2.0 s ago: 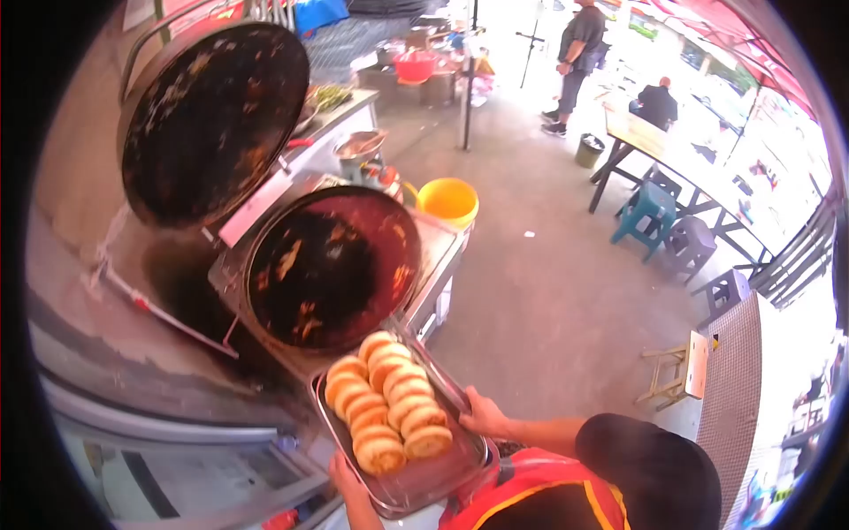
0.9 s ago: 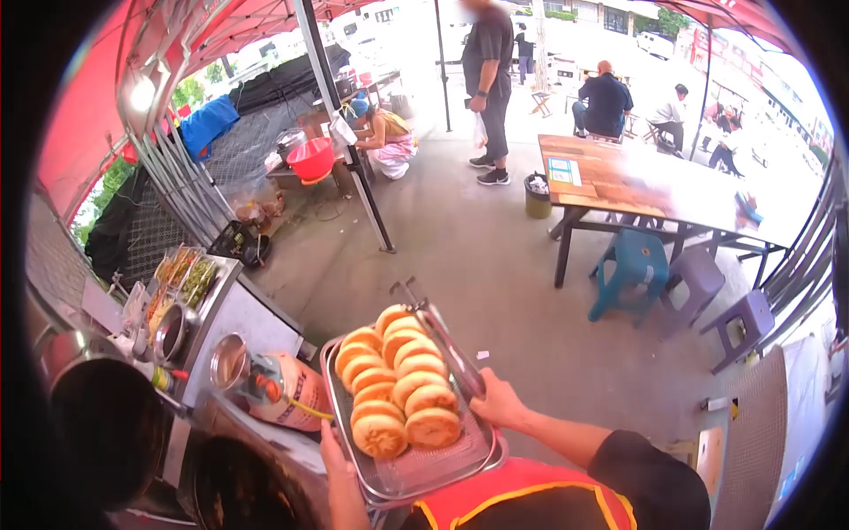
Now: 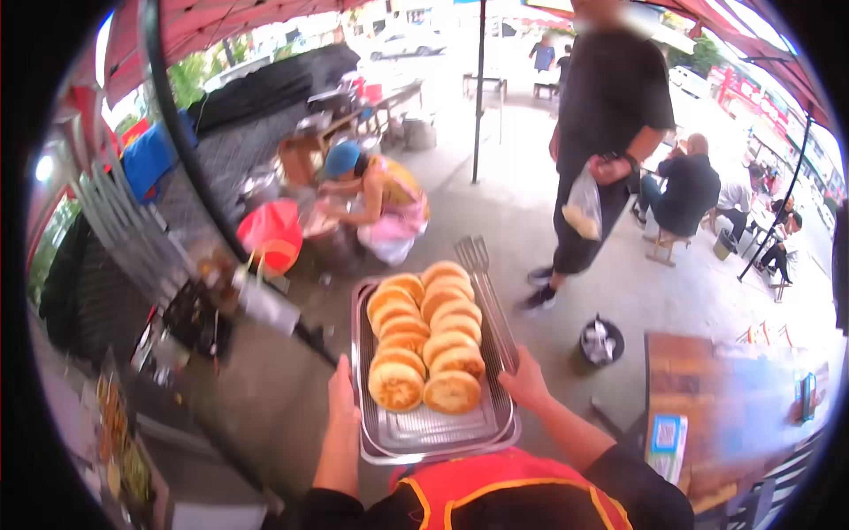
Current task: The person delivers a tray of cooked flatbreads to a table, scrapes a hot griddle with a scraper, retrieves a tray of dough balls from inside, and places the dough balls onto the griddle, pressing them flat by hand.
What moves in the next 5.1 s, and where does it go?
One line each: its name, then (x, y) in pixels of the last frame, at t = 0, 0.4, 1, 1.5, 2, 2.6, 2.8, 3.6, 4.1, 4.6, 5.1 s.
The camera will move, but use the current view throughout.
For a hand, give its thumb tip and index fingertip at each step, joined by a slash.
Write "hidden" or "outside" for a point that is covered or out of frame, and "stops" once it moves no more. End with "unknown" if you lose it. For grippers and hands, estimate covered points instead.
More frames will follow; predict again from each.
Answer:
metal tray of cooked flatbreads: (432, 364) (476, 208) (501, 133) (525, 119) (532, 105) (524, 96) (524, 96) (520, 85) stops
metal slotted tongs: (490, 302) (515, 176) (530, 117) (544, 106) (546, 95) (535, 89) (535, 88) (529, 80) stops
left hand: (343, 359)/(358, 368) (424, 186)/(432, 193) (475, 113)/(479, 118) (505, 106)/(509, 110) (516, 95)/(519, 98) (512, 89)/(514, 90) (513, 88)/(514, 90) (511, 79)/(512, 80) (513, 81)/(514, 82) (515, 79)/(515, 80) (521, 80)/(520, 81)
right hand: (503, 372)/(512, 354) (518, 211)/(524, 205) (525, 132)/(529, 130) (543, 114)/(546, 114) (546, 102)/(548, 101) (536, 94)/(538, 94) (535, 93)/(537, 93) (528, 84)/(530, 84) stops

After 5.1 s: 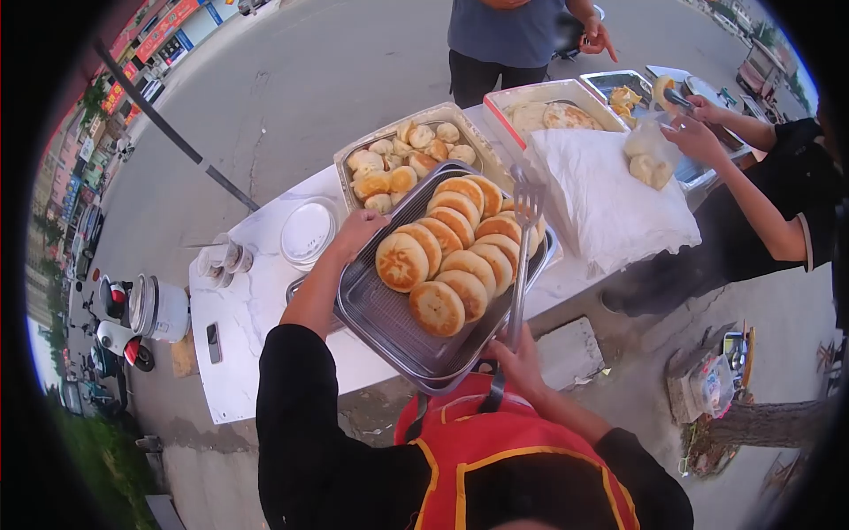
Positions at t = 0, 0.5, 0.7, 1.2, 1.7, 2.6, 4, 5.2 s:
metal tray of cooked flatbreads: (440, 272) (446, 252) (445, 277) (446, 310) (454, 330) (454, 330) hidden hidden
metal slotted tongs: (523, 262) (495, 258) (488, 289) (505, 341) (585, 468) outside outside hidden
left hand: (390, 217)/(387, 227) (411, 193)/(401, 201) (410, 220)/(401, 226) (410, 270)/(408, 262) (501, 454)/(512, 434) (497, 528)/(508, 518) outside outside
right hand: (494, 344)/(500, 328) (447, 316)/(461, 305) (444, 348)/(453, 341) (481, 398)/(495, 393) (557, 499)/(562, 500) outside outside unknown

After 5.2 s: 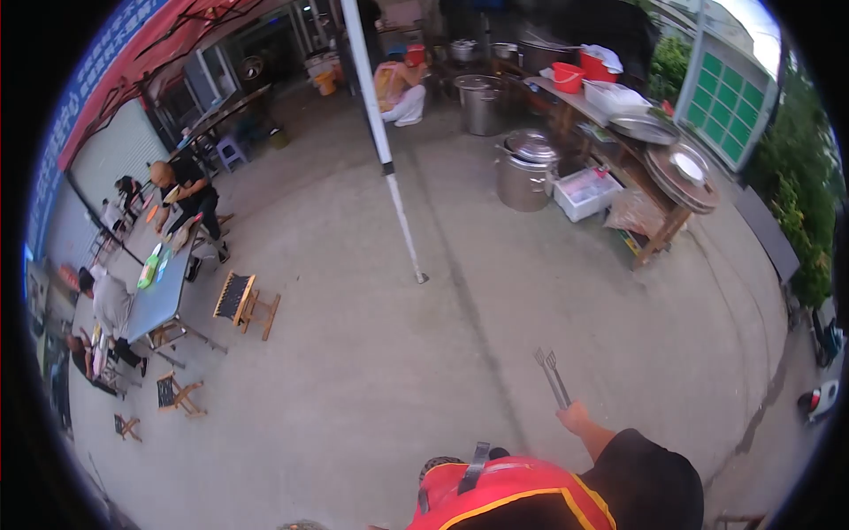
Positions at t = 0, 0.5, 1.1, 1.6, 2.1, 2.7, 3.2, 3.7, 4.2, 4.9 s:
metal slotted tongs: (554, 380) (388, 260) (308, 161) (295, 105) (290, 86) (321, 90) (295, 63) (298, 62) (306, 62) (296, 68)
left hand: (386, 497)/(385, 494) (289, 354)/(291, 356) (237, 280)/(237, 282) (248, 171)/(249, 171) (249, 164)/(249, 165) (277, 97)/(278, 99) (296, 64)/(298, 66) (301, 62)/(301, 63) (308, 62)/(308, 63) (297, 68)/(296, 69)
right hand: (559, 411)/(571, 408) (402, 282)/(416, 276) (308, 170)/(317, 170) (292, 114)/(296, 111) (289, 91)/(293, 89) (316, 93)/(317, 94) (296, 65)/(299, 64) (327, 47)/(329, 45) (350, 39)/(352, 38) (336, 42)/(338, 42)

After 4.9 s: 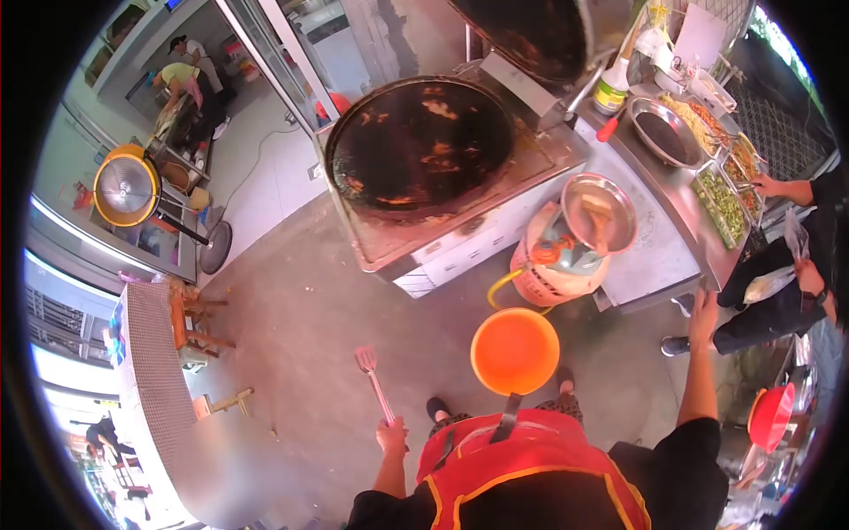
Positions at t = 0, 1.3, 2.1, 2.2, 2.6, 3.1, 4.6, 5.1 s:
metal slotted tongs: (378, 391) (278, 310) (270, 261) (270, 260) (268, 262) (264, 259) (262, 248) (315, 231)
scraper with black and yellow handle: (703, 282) (466, 146) (366, 167) (379, 159) (353, 178) (358, 160) (585, 176) (606, 188)
left hand: (400, 418)/(396, 423) (288, 317)/(290, 324) (272, 276)/(272, 283) (272, 274)/(271, 282) (270, 276)/(269, 283) (266, 273)/(266, 280) (269, 270)/(263, 274) (314, 272)/(307, 274)
right hand: (697, 288)/(700, 288) (464, 150)/(471, 139) (364, 176)/(375, 176) (376, 166)/(388, 166) (353, 189)/(364, 183) (358, 172)/(370, 163) (565, 215)/(592, 207) (599, 222)/(619, 210)

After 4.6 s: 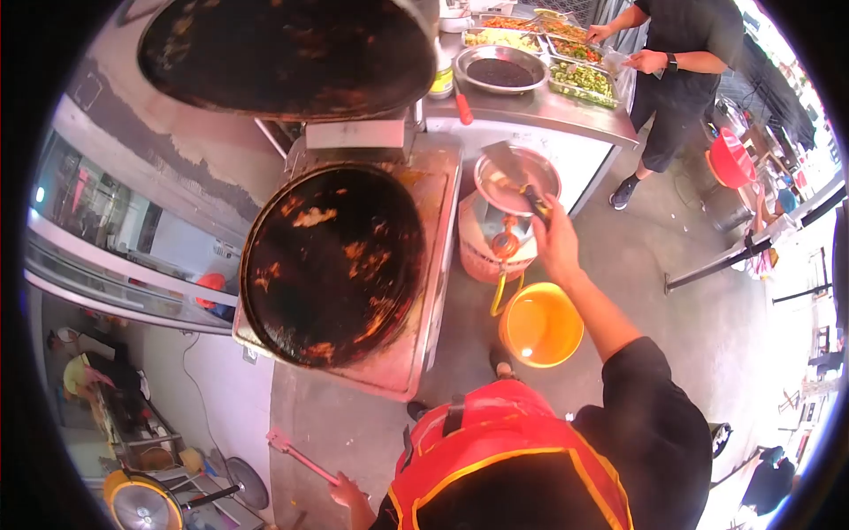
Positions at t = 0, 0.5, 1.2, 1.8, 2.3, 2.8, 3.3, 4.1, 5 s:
metal slotted tongs: (312, 464) (350, 417) (376, 404) (391, 390) (402, 367) (424, 346) (492, 202) (499, 183) hidden
scraper with black and yellow handle: (519, 179) (521, 166) (521, 181) (539, 135) (534, 116) (536, 110) (538, 106) (538, 106) hidden
left hand: (339, 473)/(336, 479) (389, 443)/(386, 450) (409, 433)/(402, 441) (421, 422)/(413, 429) (433, 392)/(417, 400) (445, 378)/(432, 381) (519, 224)/(516, 225) (411, 418)/(403, 415) (245, 477)/(247, 474)
right hand: (533, 222)/(544, 198) (541, 196)/(546, 174) (536, 210)/(540, 188) (564, 154)/(562, 137) (558, 111)/(547, 103) (559, 108)/(553, 88) (517, 243)/(522, 203) (511, 215)/(521, 184) (247, 446)/(237, 433)

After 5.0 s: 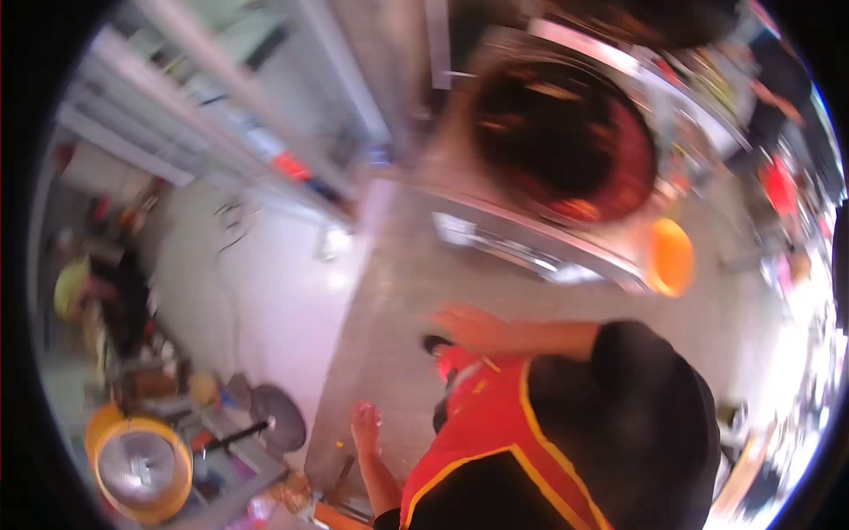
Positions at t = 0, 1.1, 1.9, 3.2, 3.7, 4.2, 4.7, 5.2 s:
perforated metal tray with wooden board: hidden (142, 101) (142, 101) (150, 76) (168, 62) stops
large metal tray of dough balls: hidden hidden (165, 103) (165, 103) (165, 103) (165, 103) (158, 108) (134, 147)
left hand: (372, 406)/(369, 402) (158, 297)/(161, 300) (119, 203)/(120, 203) (139, 78)/(142, 78) (158, 58)/(165, 56) (139, 101)/(142, 100) (141, 103)/(140, 104) (118, 136)/(117, 137)
right hand: (451, 339)/(432, 319) (148, 219)/(144, 211) (128, 131)/(134, 127) (128, 104)/(133, 100) (142, 88)/(145, 86) (140, 100)/(144, 96) (140, 106)/(141, 106) (111, 166)/(112, 167)

